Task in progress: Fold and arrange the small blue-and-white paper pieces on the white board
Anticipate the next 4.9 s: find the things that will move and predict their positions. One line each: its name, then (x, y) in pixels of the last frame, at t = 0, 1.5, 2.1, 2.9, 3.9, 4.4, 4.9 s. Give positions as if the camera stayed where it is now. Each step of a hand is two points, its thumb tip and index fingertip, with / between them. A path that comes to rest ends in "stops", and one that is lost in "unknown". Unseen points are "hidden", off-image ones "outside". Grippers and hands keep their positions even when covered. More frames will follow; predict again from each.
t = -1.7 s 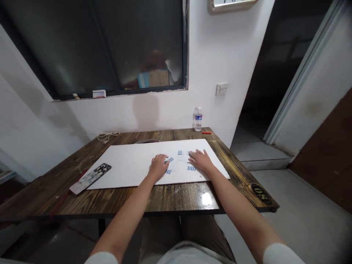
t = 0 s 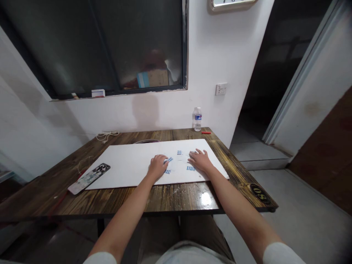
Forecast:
left hand: (167, 162)/(168, 159) (168, 162)/(168, 160) (164, 162)/(163, 161) (166, 163)/(168, 160) (169, 163)/(171, 162) (167, 164)/(168, 161) (171, 167)/(174, 164)
right hand: (189, 159)/(189, 156) (176, 156)/(175, 153) (180, 157)/(178, 157) (182, 160)/(179, 160) (180, 170)/(175, 164) (179, 169)/(174, 164) (182, 162)/(179, 162)

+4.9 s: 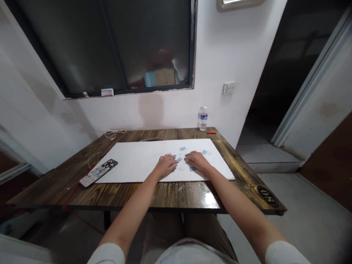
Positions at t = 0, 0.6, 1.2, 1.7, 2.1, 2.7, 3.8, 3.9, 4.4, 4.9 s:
blue-and-white paper piece: (205, 152) (205, 152) (205, 152) (204, 152) (201, 153) (179, 160) (170, 153) (171, 153) (172, 154) (177, 158)
blue-and-white paper piece: (193, 169) (193, 169) (193, 169) (193, 169) (193, 169) (193, 169) (193, 168) (193, 168) (180, 160) hidden
left hand: (176, 165)/(179, 162) (170, 161)/(169, 158) (169, 156)/(170, 153) (169, 156)/(171, 155) (170, 157)/(173, 156) (179, 163)/(179, 163) (170, 154)/(171, 157) (170, 154)/(171, 157) (174, 156)/(173, 158) (179, 161)/(176, 164)
right hand: (187, 160)/(184, 160) (186, 160)/(184, 160) (206, 148)/(205, 145) (203, 153)/(204, 152) (204, 153)/(200, 154) (179, 160)/(180, 161) (195, 172)/(194, 168) (194, 172)/(195, 167) (181, 159)/(181, 160) (179, 158)/(183, 162)

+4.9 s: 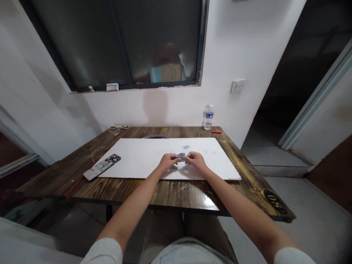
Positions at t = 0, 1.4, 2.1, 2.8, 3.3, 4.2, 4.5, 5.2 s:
blue-and-white paper piece: (180, 156) (174, 150) (180, 155) (181, 155) (187, 153) stops
blue-and-white paper piece: (175, 167) (175, 175) hidden hidden hidden hidden hidden hidden
left hand: (182, 159)/(179, 162) (174, 152)/(173, 153) (181, 157)/(179, 159) (182, 157)/(181, 160) (176, 155)/(177, 153) (173, 158)/(177, 157) (173, 160)/(172, 159) (173, 159)/(173, 160)
right hand: (183, 156)/(187, 160) (175, 178)/(179, 179) (184, 158)/(184, 160) (184, 156)/(183, 154) (187, 152)/(188, 155) (185, 154)/(187, 157) stops

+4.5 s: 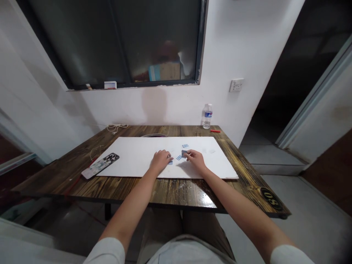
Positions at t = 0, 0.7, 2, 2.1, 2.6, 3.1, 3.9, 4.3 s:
left hand: (172, 158)/(171, 158) (171, 157)/(171, 159) (180, 162)/(183, 159) (179, 162)/(183, 161) (177, 158)/(177, 159) (172, 155)/(175, 153) (179, 157)/(178, 154) (180, 157)/(178, 158)

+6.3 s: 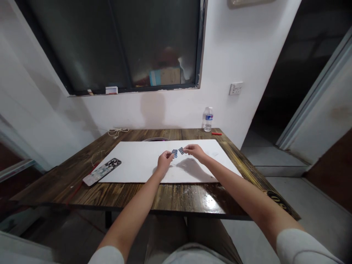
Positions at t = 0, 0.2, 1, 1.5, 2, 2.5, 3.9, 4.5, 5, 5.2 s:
left hand: (174, 154)/(173, 156) (178, 155)/(175, 157) (181, 158)/(177, 158) (180, 157)/(176, 158) (180, 157)/(176, 158) (180, 158)/(176, 159) (178, 154)/(174, 156) (177, 154)/(174, 156) (179, 156)/(176, 157) (181, 158)/(177, 159)
right hand: (182, 150)/(183, 151) (182, 155)/(183, 157) (196, 153)/(196, 152) (212, 156)/(215, 155) (204, 155)/(204, 150) (184, 162)/(184, 164) (205, 157)/(205, 155) (207, 156)/(204, 156) (193, 154)/(193, 155) (186, 159)/(185, 159)

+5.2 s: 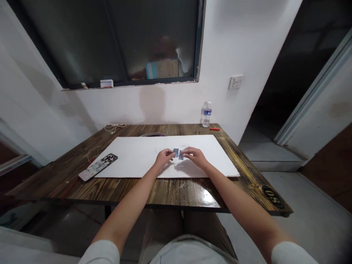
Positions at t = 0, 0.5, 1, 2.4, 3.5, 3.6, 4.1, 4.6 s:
right hand: (182, 155)/(181, 154) (181, 155)/(183, 151) (180, 155)/(182, 156) (191, 152)/(192, 153) (180, 158)/(179, 160) (180, 158)/(179, 159) (180, 158)/(178, 158) (181, 156)/(178, 152)

